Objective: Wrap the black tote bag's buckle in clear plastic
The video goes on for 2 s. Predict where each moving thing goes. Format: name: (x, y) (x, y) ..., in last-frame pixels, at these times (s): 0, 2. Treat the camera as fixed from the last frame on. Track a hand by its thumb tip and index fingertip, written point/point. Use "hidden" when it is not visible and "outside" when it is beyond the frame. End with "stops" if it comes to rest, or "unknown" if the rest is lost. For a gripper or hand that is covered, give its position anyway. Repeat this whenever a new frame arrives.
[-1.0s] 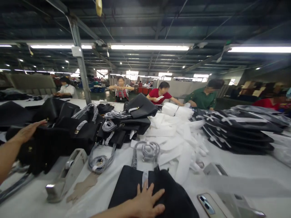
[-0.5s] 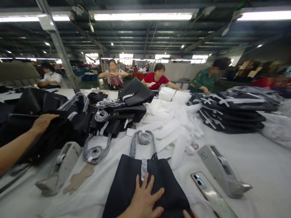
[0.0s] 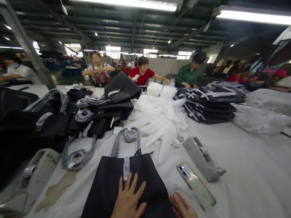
left hand: (144, 202)/(145, 182) (143, 191)/(153, 179)
right hand: (175, 191)/(175, 190) (175, 157)/(174, 161)

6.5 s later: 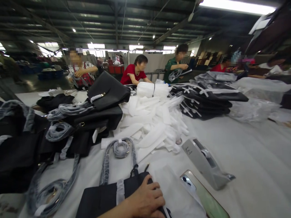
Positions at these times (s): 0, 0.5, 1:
black tote bag with wrapped handles: (122, 199) (114, 202) (102, 206)

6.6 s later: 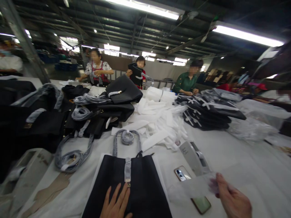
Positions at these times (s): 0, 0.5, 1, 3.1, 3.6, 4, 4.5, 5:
long clear plastic strip: (202, 184) (128, 205) (126, 186) hidden hidden hidden (136, 192) (134, 191)
translucent plastic piece: hidden hidden hidden (30, 186) (18, 202) (44, 206) (95, 187) (114, 189)
left hand: (126, 205)/(130, 190) (129, 207)/(129, 187) (111, 193)/(113, 184) (9, 187)/(40, 172) (29, 192)/(44, 188) (71, 190)/(83, 181) (105, 204)/(110, 177) (122, 201)/(123, 180)
right hand: (215, 177)/(214, 183) (119, 204)/(123, 214) (119, 188)/(122, 202) unknown

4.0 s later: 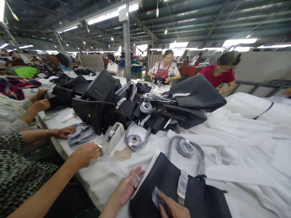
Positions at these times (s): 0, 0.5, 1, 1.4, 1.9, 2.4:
translucent plastic piece: (119, 168) (156, 186) (167, 201) (171, 216) outside hidden
left hand: (134, 170)/(140, 169) (166, 212)/(170, 187) outside/(178, 199) outside/(182, 200) outside/(194, 213) outside/(193, 213)

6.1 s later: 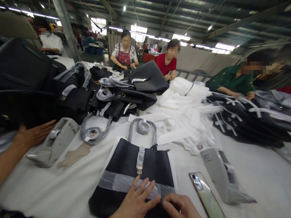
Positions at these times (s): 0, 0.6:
right hand: (162, 198)/(164, 209) (157, 185)/(161, 196)

